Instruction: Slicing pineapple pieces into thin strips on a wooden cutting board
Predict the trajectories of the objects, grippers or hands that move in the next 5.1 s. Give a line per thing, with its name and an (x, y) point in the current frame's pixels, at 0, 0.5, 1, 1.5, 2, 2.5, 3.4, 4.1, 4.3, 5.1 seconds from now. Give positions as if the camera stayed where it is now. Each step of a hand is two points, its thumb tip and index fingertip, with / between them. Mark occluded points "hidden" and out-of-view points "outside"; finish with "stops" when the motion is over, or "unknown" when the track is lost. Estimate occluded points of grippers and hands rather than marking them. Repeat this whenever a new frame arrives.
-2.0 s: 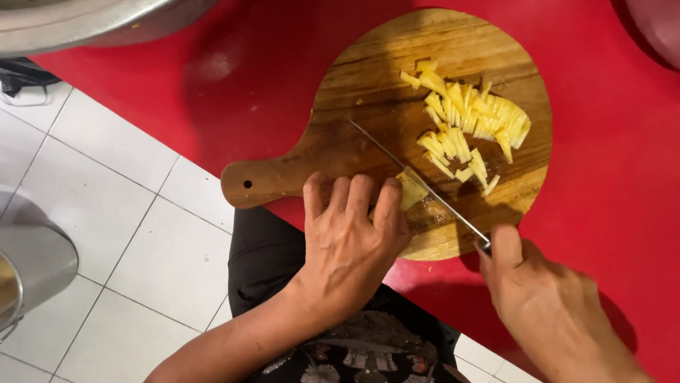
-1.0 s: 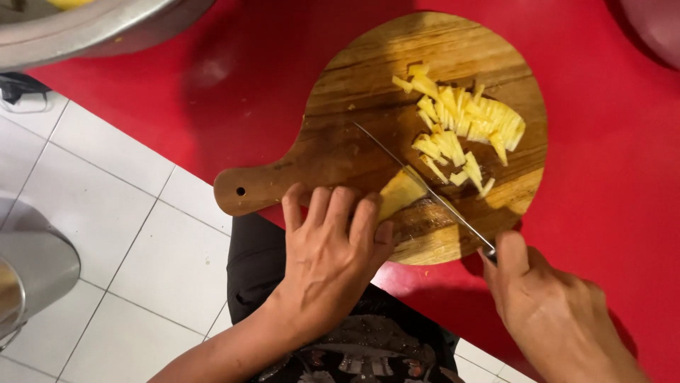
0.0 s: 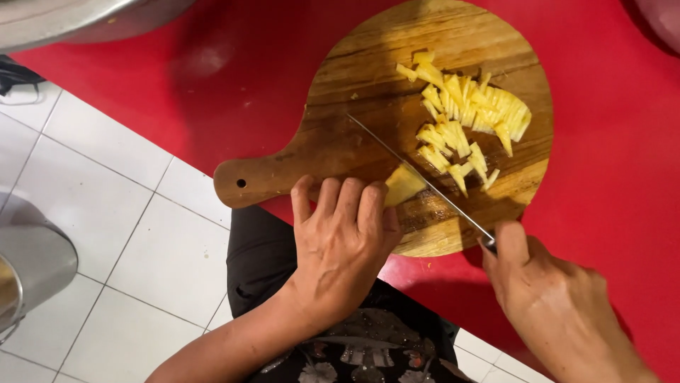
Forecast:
kitchen knife with dark handle: (436, 190) (407, 159) (432, 186) (408, 161) (434, 192) (413, 168) (442, 209) (429, 203) (417, 195) (448, 187)
short pineapple piece: (401, 186) (400, 188) (399, 189) (397, 191) (395, 188) (398, 187) (395, 187) (390, 191) (390, 190) (415, 186)
left hand: (370, 199)/(375, 199) (367, 195)/(376, 206) (369, 196)/(373, 206) (369, 198)/(373, 208) (367, 193)/(370, 205) (368, 195)/(375, 197) (372, 190)/(374, 198) (371, 194)/(370, 208) (376, 193)/(372, 212) (404, 198)/(390, 193)
right hand: (483, 263)/(510, 261) (456, 224)/(478, 217) (476, 260)/(508, 256) (460, 213)/(484, 220) (480, 263)/(512, 266) (452, 237)/(484, 231) (484, 285)/(513, 286) (477, 273)/(506, 273) (470, 250)/(490, 245) (491, 254)/(517, 255)

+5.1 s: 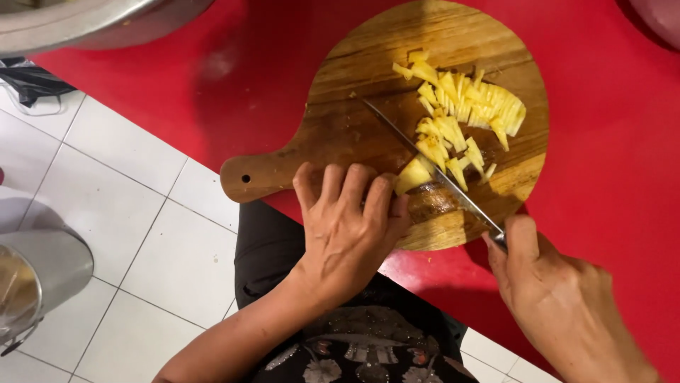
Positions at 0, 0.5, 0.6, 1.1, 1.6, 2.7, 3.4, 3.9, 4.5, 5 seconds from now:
kitchen knife with dark handle: (446, 182) (415, 158) (409, 148) (444, 193) (414, 153) (411, 160) (408, 170) (439, 200) (426, 197) (406, 201)
round wooden cutting board with handle: (427, 126) (427, 126) (427, 126) (427, 126) (427, 126) (427, 126) (427, 126) (427, 126) (427, 126) (420, 146)
pile of thin pineapple strips: (461, 115) (461, 115) (461, 115) (461, 115) (461, 115) (461, 115) (461, 115) (461, 115) (461, 115) (448, 129)
left hand: (401, 189)/(387, 184) (388, 182)/(386, 190) (394, 188)/(387, 190) (396, 193)/(393, 195) (387, 188)/(387, 196) (394, 188)/(381, 188) (398, 183)/(386, 187) (392, 177)/(383, 175) (279, 203)/(297, 137) (285, 204)/(280, 173)
right hand: (490, 247)/(516, 247) (461, 229)/(481, 235) (466, 216)/(474, 210) (477, 275)/(505, 267) (459, 225)/(478, 227) (451, 230)/(476, 226) (452, 241)/(476, 240) (473, 277)/(500, 274) (471, 258)/(499, 258) (432, 270)/(456, 267)

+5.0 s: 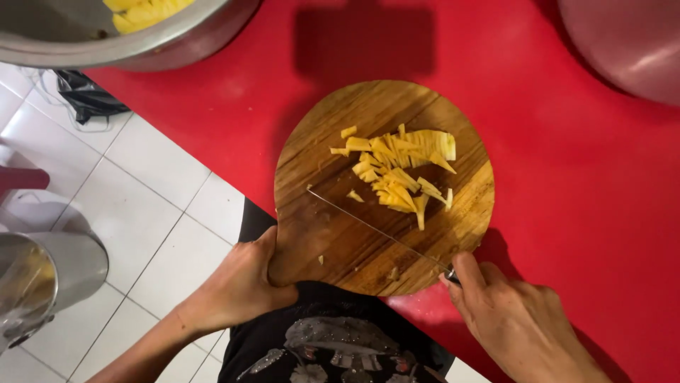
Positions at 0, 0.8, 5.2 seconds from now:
kitchen knife with dark handle: (395, 240) outside hidden
round wooden cutting board with handle: (385, 188) outside (368, 193)
pile of thin pineapple strips: (399, 166) outside hidden
left hand: (291, 293)/(276, 267) (569, 3)/outside (55, 103)/(43, 91)
right hand: (448, 293)/(467, 280) outside unknown

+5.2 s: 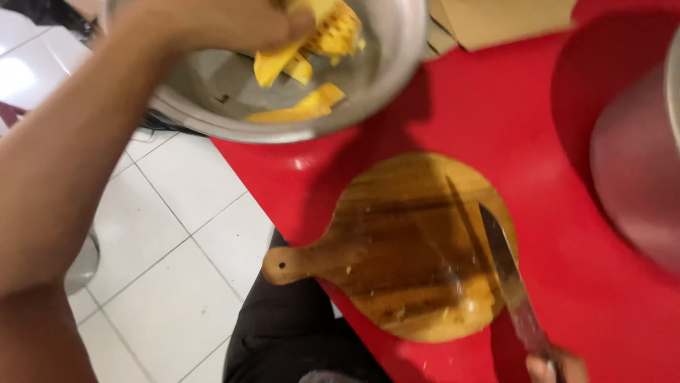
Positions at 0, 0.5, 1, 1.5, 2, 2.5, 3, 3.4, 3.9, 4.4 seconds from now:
kitchen knife with dark handle: hidden (501, 277) (488, 251) (479, 259) (456, 282) (449, 287) (432, 241) (448, 274) (431, 265) (426, 244)
round wooden cutting board with handle: (423, 247) (423, 247) (424, 232) (419, 235) stops
long peeled pineapple wedge: (289, 40) (438, 255) (438, 255) (438, 255) (443, 268) (442, 250) (442, 245) (439, 248) (441, 241) (436, 256)
left hand: (309, 32)/(299, 18) (415, 216)/(415, 180) (342, 253)/(328, 212) (419, 288)/(401, 233) (423, 276)/(421, 250) (436, 264)/(438, 253) (436, 264)/(436, 247) (433, 266)/(435, 243) (435, 262)/(436, 241) (430, 268)/(428, 244)

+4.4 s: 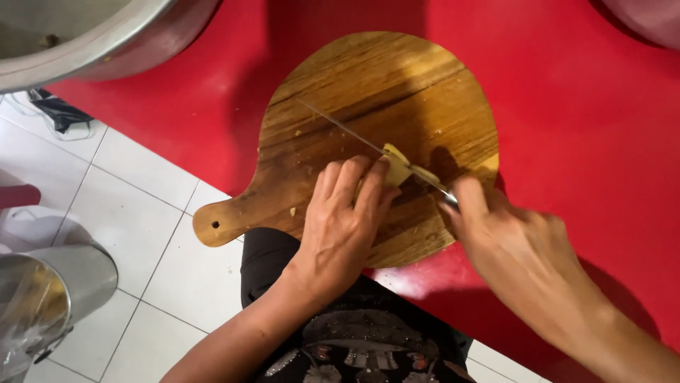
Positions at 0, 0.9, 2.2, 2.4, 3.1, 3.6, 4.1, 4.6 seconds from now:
kitchen knife with dark handle: (391, 157) (392, 155) (430, 192) (428, 188) (418, 188) (433, 192) (410, 177) (430, 198)
long peeled pineapple wedge: (386, 176) (372, 180) (361, 183) (359, 178) (355, 192) (351, 175) (348, 177) (344, 174)
left hand: (396, 187)/(385, 160) (388, 196)/(373, 162) (384, 194)/(363, 185) (386, 193)/(365, 179) (379, 210)/(350, 187) (356, 204)/(347, 183) (355, 205)/(346, 184) (351, 200)/(344, 191)
right hand: (451, 212)/(476, 216) (440, 210)/(464, 209) (479, 271)/(505, 261) (470, 269)/(492, 271) (469, 261)/(492, 258) (484, 269)/(508, 257) (451, 241)/(479, 230) (480, 268)/(499, 261)

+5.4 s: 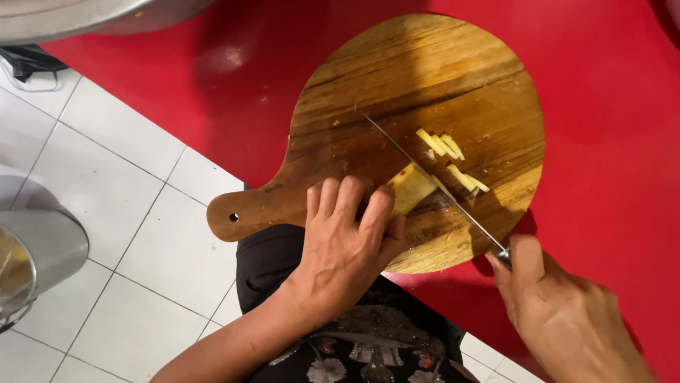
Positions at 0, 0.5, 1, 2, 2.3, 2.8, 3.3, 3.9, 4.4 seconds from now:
kitchen knife with dark handle: (448, 195) (416, 162) (444, 203) (445, 205) (412, 166) (413, 158) (438, 188) (409, 164) (445, 199)
left hand: (387, 211)/(383, 202) (387, 211)/(386, 198) (386, 209)/(380, 206) (396, 206)/(388, 185) (391, 204)/(382, 177) (400, 218)/(402, 189) (394, 215)/(390, 185) (388, 208)/(391, 185) (388, 211)/(387, 188)
right hand: (488, 279)/(522, 272) (462, 240)/(485, 242) (482, 283)/(516, 276) (481, 290)/(515, 287) (464, 234)/(484, 242) (452, 238)/(479, 240) (479, 264)/(514, 270) (459, 242)/(479, 244) (490, 282)/(517, 276)

